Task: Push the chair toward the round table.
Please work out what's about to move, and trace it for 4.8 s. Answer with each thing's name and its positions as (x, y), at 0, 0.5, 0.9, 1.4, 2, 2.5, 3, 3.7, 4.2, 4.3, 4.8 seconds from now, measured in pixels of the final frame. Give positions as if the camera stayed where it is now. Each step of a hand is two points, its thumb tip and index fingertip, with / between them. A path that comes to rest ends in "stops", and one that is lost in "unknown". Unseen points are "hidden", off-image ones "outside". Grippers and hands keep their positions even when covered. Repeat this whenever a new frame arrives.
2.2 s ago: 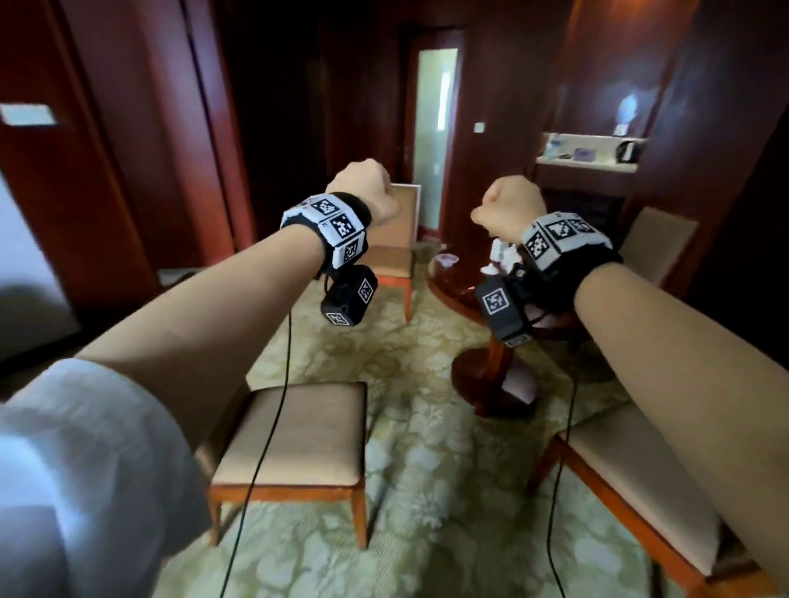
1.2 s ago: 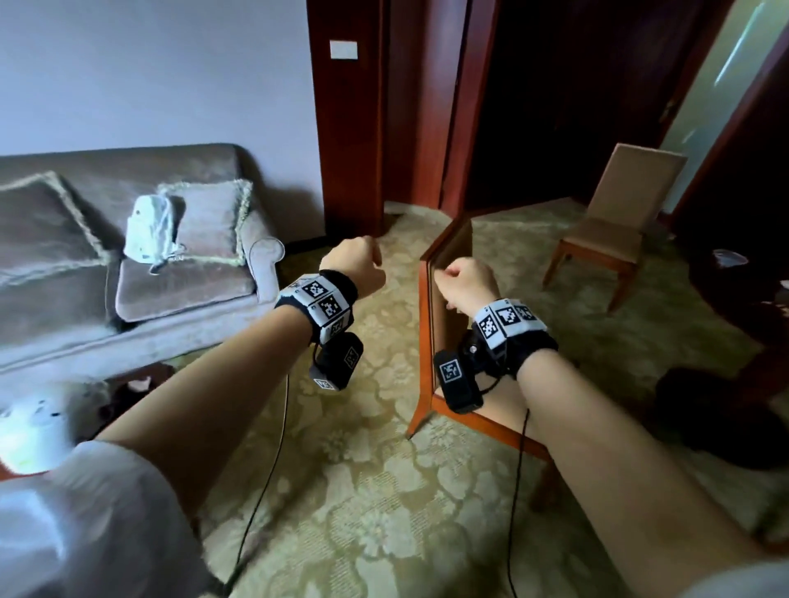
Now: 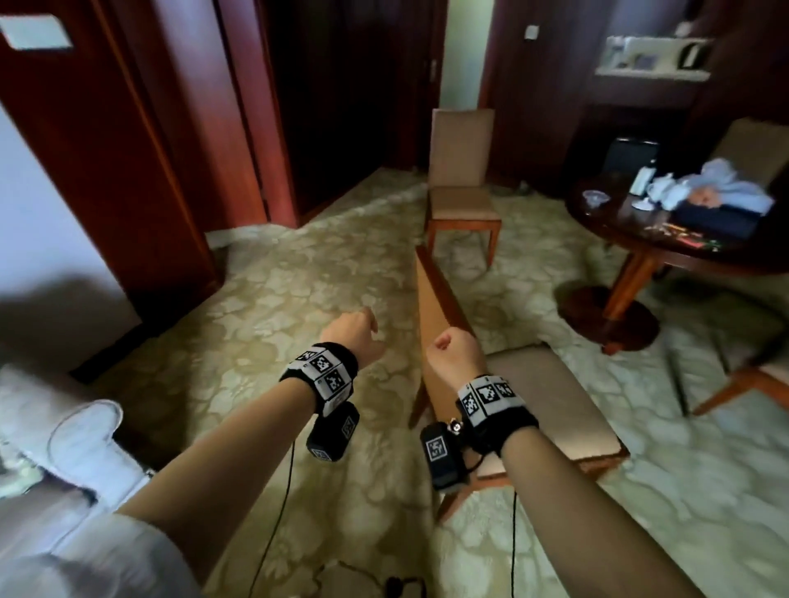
wooden chair with tan upholstery: (493, 397) (478, 388) (482, 396) (482, 399) (485, 402) (496, 406) (530, 410) (545, 415) (535, 408) stops
left hand: (379, 343)/(372, 329) (403, 310)/(417, 276) (417, 300)/(450, 281) (429, 306)/(447, 284) (434, 307)/(443, 289) (446, 307)/(459, 287) (491, 309)/(501, 290) (534, 328)/(532, 304) stops
right hand: (431, 346)/(432, 351) (441, 333)/(476, 331) (453, 350)/(480, 341) (461, 346)/(476, 346) (452, 337)/(472, 349) (466, 336)/(491, 345) (526, 341)/(555, 349) (580, 360)/(611, 368) stops

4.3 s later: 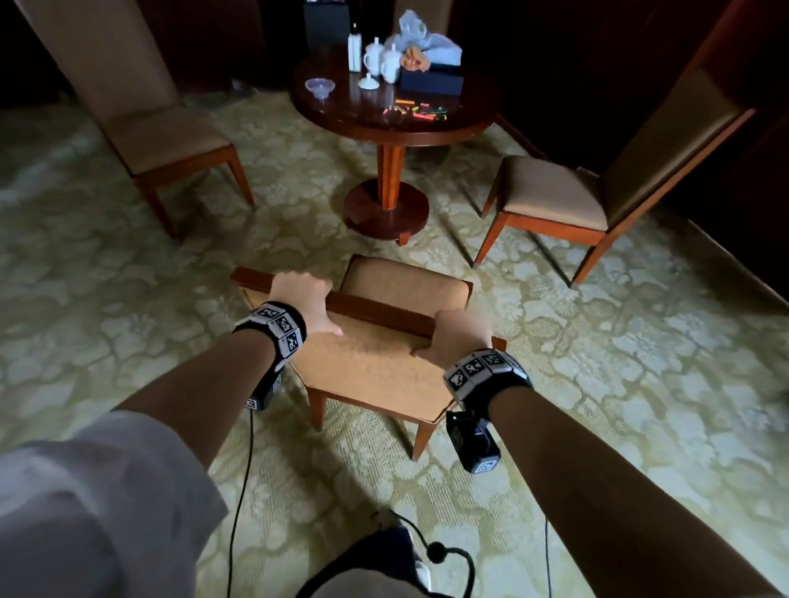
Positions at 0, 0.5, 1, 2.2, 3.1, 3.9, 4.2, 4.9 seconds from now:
wooden chair with tan upholstery: (377, 349) (376, 344) (379, 324) (436, 267) (452, 271) (449, 267) (449, 250) (448, 207)
left hand: (348, 333)/(322, 296) (353, 332)/(323, 297) (356, 314)/(330, 275) (423, 261)/(389, 236) (420, 266)/(397, 250) (422, 260)/(393, 240) (427, 244)/(395, 226) (426, 200)/(394, 187)
right hand: (411, 348)/(446, 336) (413, 344)/(445, 326) (419, 328)/(447, 316) (479, 265)/(498, 251) (474, 272)/(495, 254) (478, 264)/(494, 248) (476, 246)/(494, 230) (473, 201)/(486, 188)

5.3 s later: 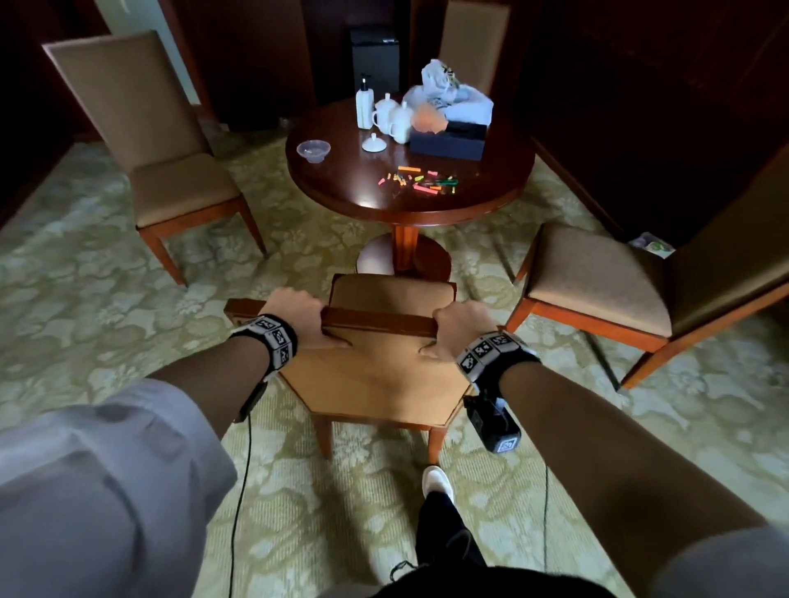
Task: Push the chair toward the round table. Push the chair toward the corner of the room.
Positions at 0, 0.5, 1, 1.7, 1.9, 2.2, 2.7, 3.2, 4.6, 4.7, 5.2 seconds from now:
wooden chair with tan upholstery: (382, 364) (384, 354) (385, 342) (384, 344) (383, 346) (375, 344) (368, 334) stops
left hand: (353, 341)/(324, 309) (363, 327)/(329, 301) (358, 304)/(330, 276) (355, 308)/(327, 283) (363, 310)/(331, 281) (296, 246)/(279, 261) outside outside outside outside outside
right hand: (421, 346)/(445, 324) (423, 328)/(446, 308) (421, 304)/(443, 288) (420, 311)/(442, 294) (419, 316)/(438, 299) (321, 275)/(368, 262) (24, 205)/(47, 204) outside outside outside outside

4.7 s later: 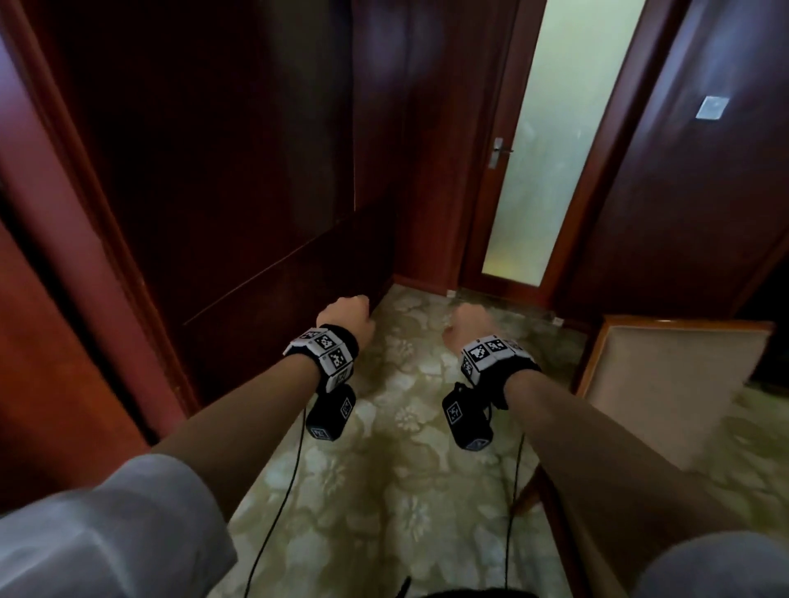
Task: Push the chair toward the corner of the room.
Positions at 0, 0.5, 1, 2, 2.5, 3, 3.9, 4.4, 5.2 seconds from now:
wooden chair with tan upholstery: (653, 459) (653, 459) (653, 459) (653, 459) (655, 471) (650, 468) (640, 479) (628, 508) (622, 520)
left hand: (369, 318)/(362, 319) (417, 241)/(412, 241) (498, 219)/(494, 215) (709, 281)/(733, 280) (711, 341)/(728, 359) (707, 334)/(727, 349) (689, 344)/(710, 348) (649, 362)/(685, 369) (638, 367)/(680, 374)
right hand: (454, 331)/(457, 338) (462, 252)/(470, 254) (519, 240)/(525, 244) (700, 300)/(705, 310) (659, 320)/(656, 342) (644, 329)/(639, 344) (635, 340)/(628, 359) (613, 361)/(609, 400) (601, 383)/(603, 415)

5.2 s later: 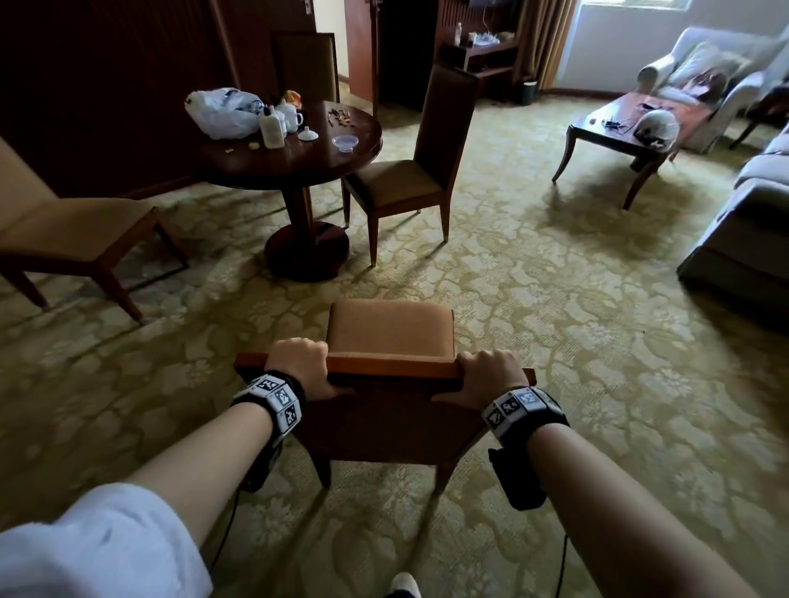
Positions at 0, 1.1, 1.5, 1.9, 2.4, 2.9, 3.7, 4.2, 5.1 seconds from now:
wooden chair with tan upholstery: (387, 395) (415, 452) (425, 451) (427, 450) (420, 460) (413, 458) (360, 345) (352, 329) (370, 332)
left hand: (359, 388)/(317, 360) (383, 454)/(319, 442) (391, 448)/(325, 438) (389, 447)/(325, 438) (390, 451)/(326, 442) (385, 437)/(323, 430) (339, 341)/(291, 336) (326, 328)/(282, 325) (327, 346)/(292, 326)
right hand: (433, 394)/(470, 365) (459, 427)/(475, 390) (463, 414)/(474, 374) (462, 418)/(471, 375) (458, 416)/(473, 379) (451, 403)/(470, 369) (401, 322)/(420, 299) (389, 313)/(407, 290) (396, 327)/(408, 301)

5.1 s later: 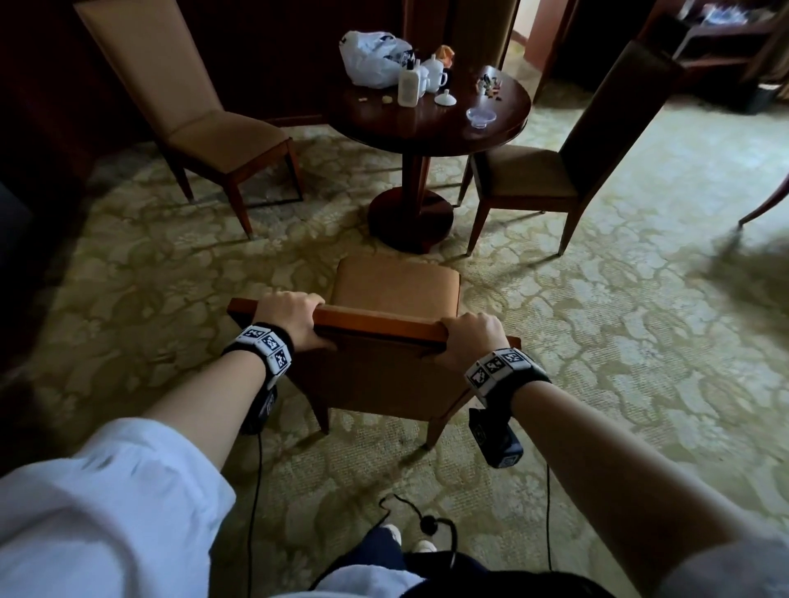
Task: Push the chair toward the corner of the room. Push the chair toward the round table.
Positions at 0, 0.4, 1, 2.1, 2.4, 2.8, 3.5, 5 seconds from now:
wooden chair with tan upholstery: (385, 353) (377, 348) (371, 337) (370, 231) (382, 217) (391, 210) (397, 201) (350, 180)
left hand: (343, 345)/(322, 309) (344, 344)/(319, 311) (347, 335)/(322, 300) (349, 220)/(328, 208) (370, 214)/(347, 196) (374, 204)/(351, 187) (376, 197)/(353, 181) (144, 96)/(132, 106)
right hand: (424, 353)/(453, 329) (424, 351)/(453, 327) (423, 341)/(453, 323) (408, 239)/(433, 229) (430, 218)/(454, 209) (432, 211)/(454, 202) (432, 201)/(453, 190) (250, 89)/(262, 99)

